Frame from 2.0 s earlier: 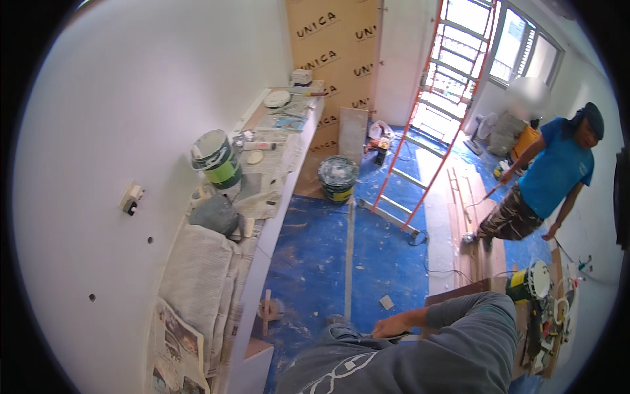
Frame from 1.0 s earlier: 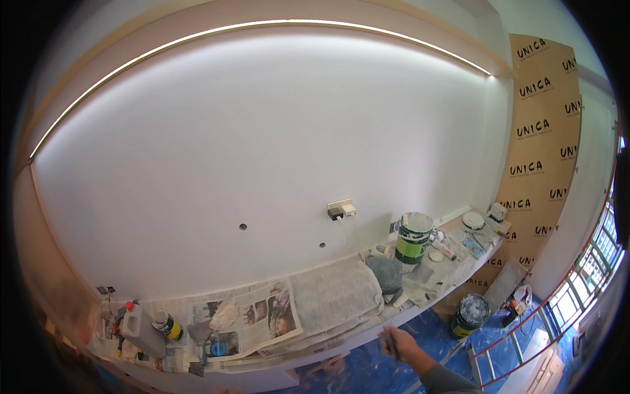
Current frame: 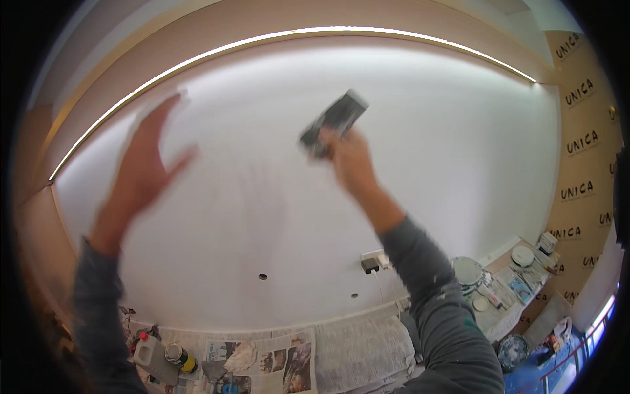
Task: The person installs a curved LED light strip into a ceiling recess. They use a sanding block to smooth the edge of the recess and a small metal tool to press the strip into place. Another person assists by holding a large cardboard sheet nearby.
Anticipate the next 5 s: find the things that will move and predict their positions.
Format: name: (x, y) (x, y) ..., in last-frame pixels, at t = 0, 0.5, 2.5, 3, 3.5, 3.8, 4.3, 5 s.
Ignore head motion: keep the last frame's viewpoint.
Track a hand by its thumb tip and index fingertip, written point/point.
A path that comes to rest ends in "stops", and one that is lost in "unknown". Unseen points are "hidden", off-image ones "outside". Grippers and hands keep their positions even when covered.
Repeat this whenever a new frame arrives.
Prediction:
folded dark gray sandpaper: (335, 121) (341, 31) (391, 26) (417, 29) (365, 23) (422, 34) (434, 45) (349, 47)
left hand: (184, 153)/(177, 101) (174, 30)/(155, 15) (176, 23)/(159, 10) (160, 32)/(144, 10) (168, 19)/(155, 6) (158, 32)/(144, 16) (151, 35)/(137, 15) (151, 36)/(135, 10)
right hand: (322, 134)/(318, 131) (333, 25)/(334, 25) (356, 16)/(357, 18) (401, 21)/(396, 21) (366, 23)/(369, 22) (393, 26)/(391, 25) (423, 39)/(419, 34) (360, 28)/(367, 29)

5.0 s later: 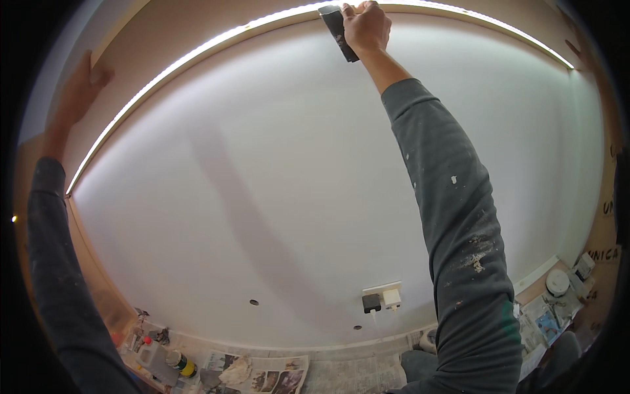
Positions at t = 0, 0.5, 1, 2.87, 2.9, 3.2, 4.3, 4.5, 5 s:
folded dark gray sandpaper: (340, 33) (346, 42) (335, 84) (320, 36) (320, 36) (322, 37) (307, 31) (316, 42) (331, 37)
thin white strip of tape: hidden (354, 8) (316, 22) hidden hidden hidden hidden hidden hidden
left hand: (107, 72)/(90, 51) (105, 72)/(87, 52) (104, 69)/(88, 49) (234, 92)/(231, 77) (238, 91)/(235, 76) (264, 90)/(260, 75) (258, 117)/(255, 100) (238, 129)/(236, 113) (225, 143)/(222, 128)
right hand: (348, 5)/(359, 7) (352, 14)/(355, 15) (324, 51)/(326, 49) (328, 8)/(337, 15) (327, 7)/(336, 13) (329, 3)/(335, 6) (327, 3)/(328, 10) (335, 13)/(340, 17) (350, 7)/(354, 6)

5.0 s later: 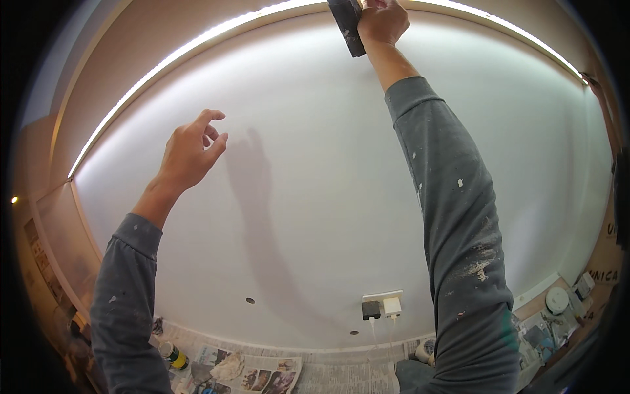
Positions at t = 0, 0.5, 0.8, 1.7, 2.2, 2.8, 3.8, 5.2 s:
folded dark gray sandpaper: (345, 26) (321, 35) (312, 59) (316, 102) (309, 102) (309, 102) (314, 100) (139, 256)
thin white strip of tape: hidden outside (311, 3) hidden hidden hidden (179, 46) hidden
left hand: (223, 135)/(221, 118) (220, 141)/(216, 124) (221, 134)/(218, 119) outside outside outside (157, 102)/(159, 103) (121, 235)/(132, 230)
right hand: outside (335, 1)/(336, 3) (311, 22)/(314, 21) (314, 56)/(312, 61) (306, 59)/(305, 65) (303, 59)/(304, 64) (306, 60)/(307, 65) (124, 229)/(129, 226)

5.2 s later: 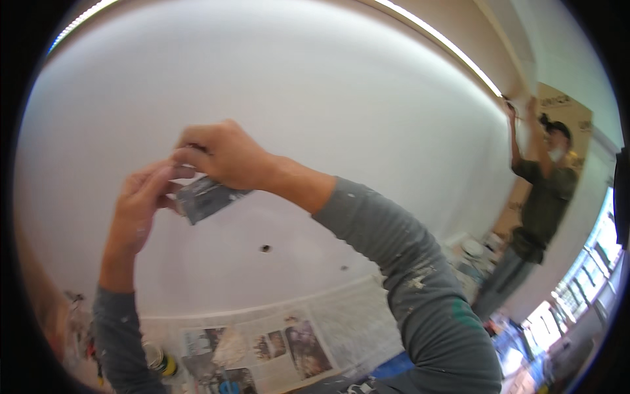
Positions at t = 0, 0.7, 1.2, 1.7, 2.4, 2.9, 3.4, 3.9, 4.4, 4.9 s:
folded dark gray sandpaper: (213, 196) (356, 231) hidden hidden (388, 136) (377, 134) stops
left hand: (170, 166)/(190, 160) (252, 199)/(257, 197) (350, 288)/(347, 279) (461, 233)/(438, 226) (375, 146)/(376, 143) (368, 146)/(368, 140) (365, 146)/(365, 140) (371, 145)/(370, 141) stops
right hand: (186, 154)/(186, 153) (325, 198)/(321, 184) unknown

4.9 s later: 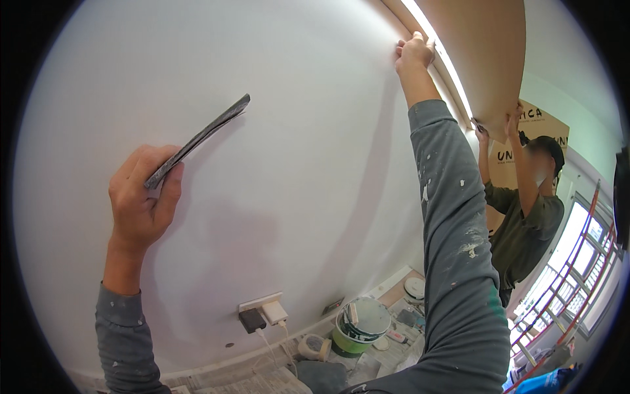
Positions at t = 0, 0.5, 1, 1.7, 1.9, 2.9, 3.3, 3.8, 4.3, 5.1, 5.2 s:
right hand: (417, 34)/(427, 37) (431, 38)/(432, 38) (431, 32)/(424, 35) (431, 38)/(427, 39) (424, 34)/(423, 33) (416, 30)/(425, 31) (420, 39)/(436, 44) (417, 38)/(436, 42) (419, 36)/(433, 38) (422, 39)/(439, 48) (419, 36)/(438, 42)

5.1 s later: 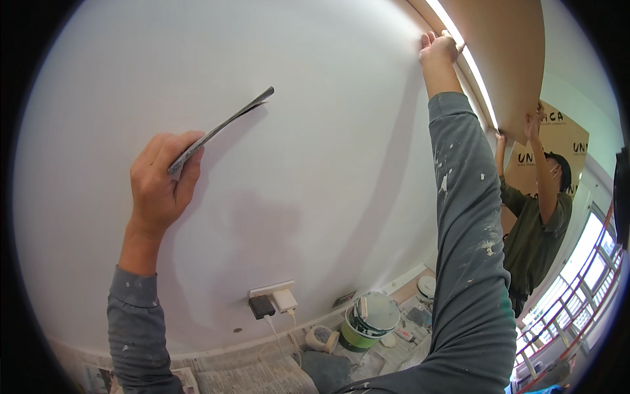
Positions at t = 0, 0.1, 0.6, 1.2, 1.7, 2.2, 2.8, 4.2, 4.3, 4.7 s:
right hand: (441, 34)/(459, 44) (438, 31)/(457, 38) (421, 15)/(447, 20) outside outside/(415, 3) outside/(416, 4) outside/(412, 0) outside/(409, 2) stops

